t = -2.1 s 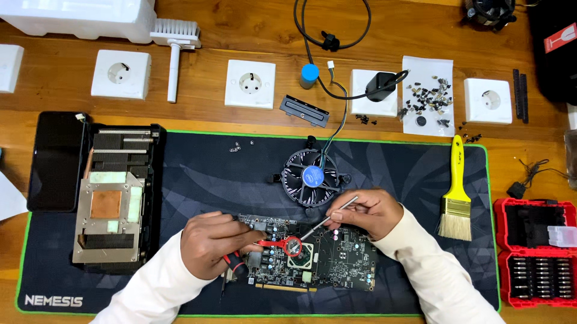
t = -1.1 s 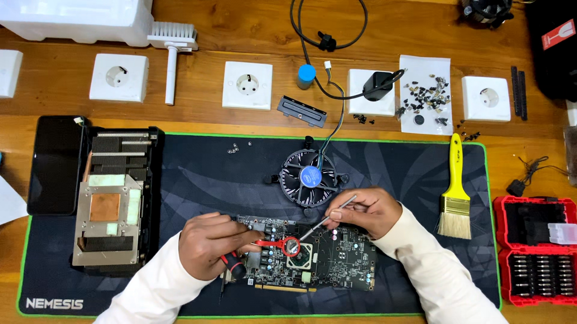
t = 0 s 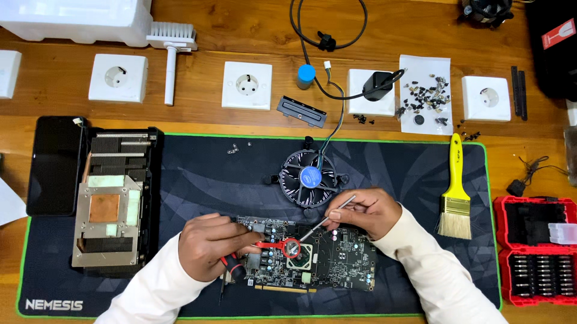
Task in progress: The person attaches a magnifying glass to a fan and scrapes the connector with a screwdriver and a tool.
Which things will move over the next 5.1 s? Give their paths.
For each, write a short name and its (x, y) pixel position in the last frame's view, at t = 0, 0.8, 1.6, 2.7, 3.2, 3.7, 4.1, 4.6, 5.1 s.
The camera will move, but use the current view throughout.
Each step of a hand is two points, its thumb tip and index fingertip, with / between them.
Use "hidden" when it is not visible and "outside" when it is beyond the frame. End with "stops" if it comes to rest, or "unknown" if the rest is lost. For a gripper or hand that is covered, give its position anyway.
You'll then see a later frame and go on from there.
red magnifying glass with tweezers: (277, 246) (278, 245) (277, 246) (276, 250) (282, 269) (286, 275) (295, 255) (297, 240) (299, 248)
thin metal scraper tool: (327, 218) (328, 218) (328, 218) (386, 185) (312, 257) (313, 266) (319, 249) (323, 231) (321, 230)
red and black screwdriver: (231, 264) (232, 263) (230, 264) (224, 270) (226, 291) (227, 258) (254, 206) (279, 189) (270, 190)
left hand: (258, 251)/(261, 238) (258, 250)/(263, 236) (255, 253)/(262, 236) (254, 256)/(257, 242) (261, 275)/(259, 260) (279, 266)/(273, 240) (292, 222)/(290, 205) (297, 202)/(299, 186) (285, 195)/(289, 185)
right hand: (331, 215)/(327, 216) (332, 216)/(329, 218) (333, 217)/(330, 216) (388, 175)/(381, 184) (298, 270)/(293, 256) (284, 277)/(292, 274) (295, 260)/(297, 258) (297, 242)/(300, 239) (300, 249)/(302, 246)

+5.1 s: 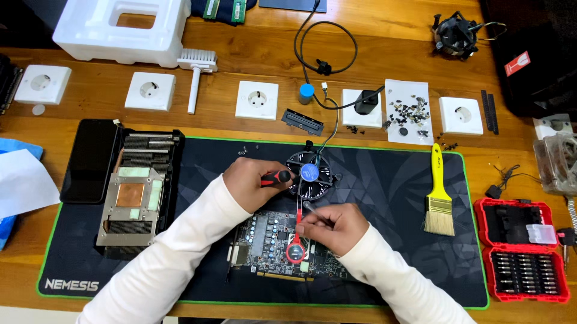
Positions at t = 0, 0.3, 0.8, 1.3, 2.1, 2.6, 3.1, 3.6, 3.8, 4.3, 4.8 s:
red magnifying glass with tweezers: (298, 229) (295, 223) (293, 221) (294, 218) (333, 223) (374, 182) (372, 183) (372, 183) (372, 183) (364, 185) (339, 203)
thin metal scraper tool: (318, 215) (320, 210) (317, 202) (312, 198) (352, 195) (383, 172) (387, 173) (388, 170) (387, 170) (373, 177) (357, 205)
red and black screwdriver: (275, 178) (277, 183) (277, 191) (278, 192) (264, 184) (270, 186) (271, 191) (275, 195) (276, 198) (272, 200) (270, 209)
left hand: (288, 182)/(291, 175) (293, 188)/(296, 179) (297, 202)/(298, 187) (290, 195)/(297, 186) (272, 191)/(274, 178) (279, 195)/(283, 168) (270, 197)/(278, 178) (279, 202)/(281, 187) (278, 205)/(282, 190) (276, 208)/(272, 198) (299, 205)/(297, 202)
right hand: (300, 232)/(301, 229) (297, 221)/(298, 219) (295, 215)/(298, 215) (296, 211)/(297, 215) (333, 207)/(330, 209) (376, 181)/(383, 180) (377, 184)/(379, 183) (373, 181)/(372, 181) (376, 182)/(377, 184) (370, 191)/(375, 193) (335, 213)/(340, 209)

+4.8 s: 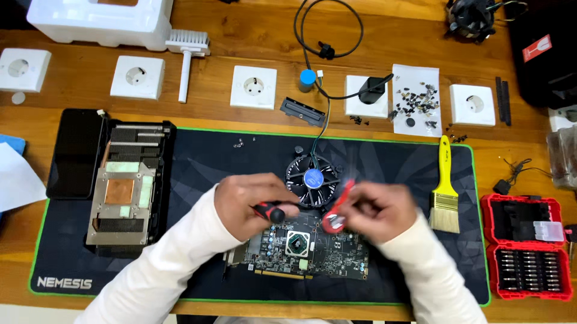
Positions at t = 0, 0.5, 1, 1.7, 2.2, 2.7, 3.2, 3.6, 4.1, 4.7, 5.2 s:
red magnifying glass with tweezers: (342, 203) (302, 222) (301, 225) (303, 227) (308, 238) (305, 231) (297, 222) (297, 223) (303, 224) (306, 228) (301, 223)
thin metal scraper tool: (361, 205) (312, 230) (311, 231) (316, 231) (329, 239) (342, 216) (354, 194) (348, 187) (338, 186) stops
red and black screwdriver: (268, 212) (278, 213) (279, 206) (276, 225) (274, 236) (278, 232) (279, 220) (278, 223) (281, 225) (284, 230) (281, 225)
left hand: (299, 208)/(298, 205) (302, 228)/(302, 207) (294, 212)/(299, 209) (301, 209)/(310, 200) (298, 221)/(309, 207) (296, 209)/(304, 209) (298, 207)/(295, 203) (300, 207)/(297, 206) (301, 206)/(303, 203) (305, 211)/(305, 209) (299, 209)/(301, 206)
right hand: (337, 213)/(343, 209) (299, 233)/(302, 231) (297, 237)/(314, 242) (299, 237)/(308, 241) (305, 244)/(308, 244) (306, 236)/(310, 239) (341, 193)/(341, 192) (343, 192)/(343, 177) (327, 191)/(328, 176) stops

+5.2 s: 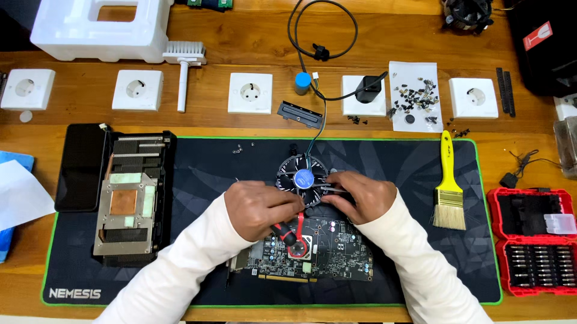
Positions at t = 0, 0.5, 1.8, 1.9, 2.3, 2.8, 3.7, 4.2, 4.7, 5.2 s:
red magnifying glass with tweezers: (300, 227) (300, 224) (299, 219) (300, 219) (300, 223) (300, 224) (286, 216) (292, 221) stops
thin metal scraper tool: (334, 190) (331, 191) (327, 194) (329, 194) (326, 203) (330, 181) (322, 202) (317, 206) (318, 184) (311, 177)
red and black screwdriver: (280, 229) (281, 234) (276, 228) (276, 229) (276, 227) (278, 227) (271, 216) stops
left hand: (298, 213)/(300, 210) (299, 210)/(298, 211) (296, 212)/(296, 205) (295, 211)/(295, 205) (292, 209)/(293, 204) (293, 209)/(295, 203) (286, 199)/(287, 194) (290, 204)/(291, 199) stops
right hand: (324, 197)/(325, 181) (322, 199)/(323, 183) (317, 201)/(322, 182) (317, 203)/(324, 184) (318, 206)/(315, 198) (321, 194)/(321, 174) (309, 202)/(314, 204) (308, 208)/(308, 212) (308, 193)/(311, 184) (302, 205)/(319, 183)

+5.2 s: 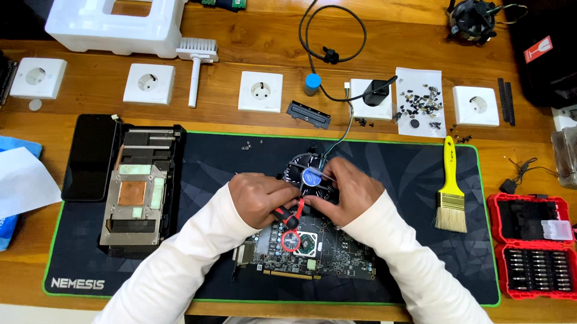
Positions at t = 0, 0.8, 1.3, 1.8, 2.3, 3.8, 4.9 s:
thin metal scraper tool: (320, 175) (323, 169) (328, 187) (313, 215) (314, 210) (320, 204) (315, 211)
right hand: (310, 202)/(327, 181) (307, 192)/(329, 177) (314, 190)/(323, 189) (302, 215)/(301, 209) (305, 210)/(303, 205) (304, 207)/(303, 199) (298, 221)/(297, 201)

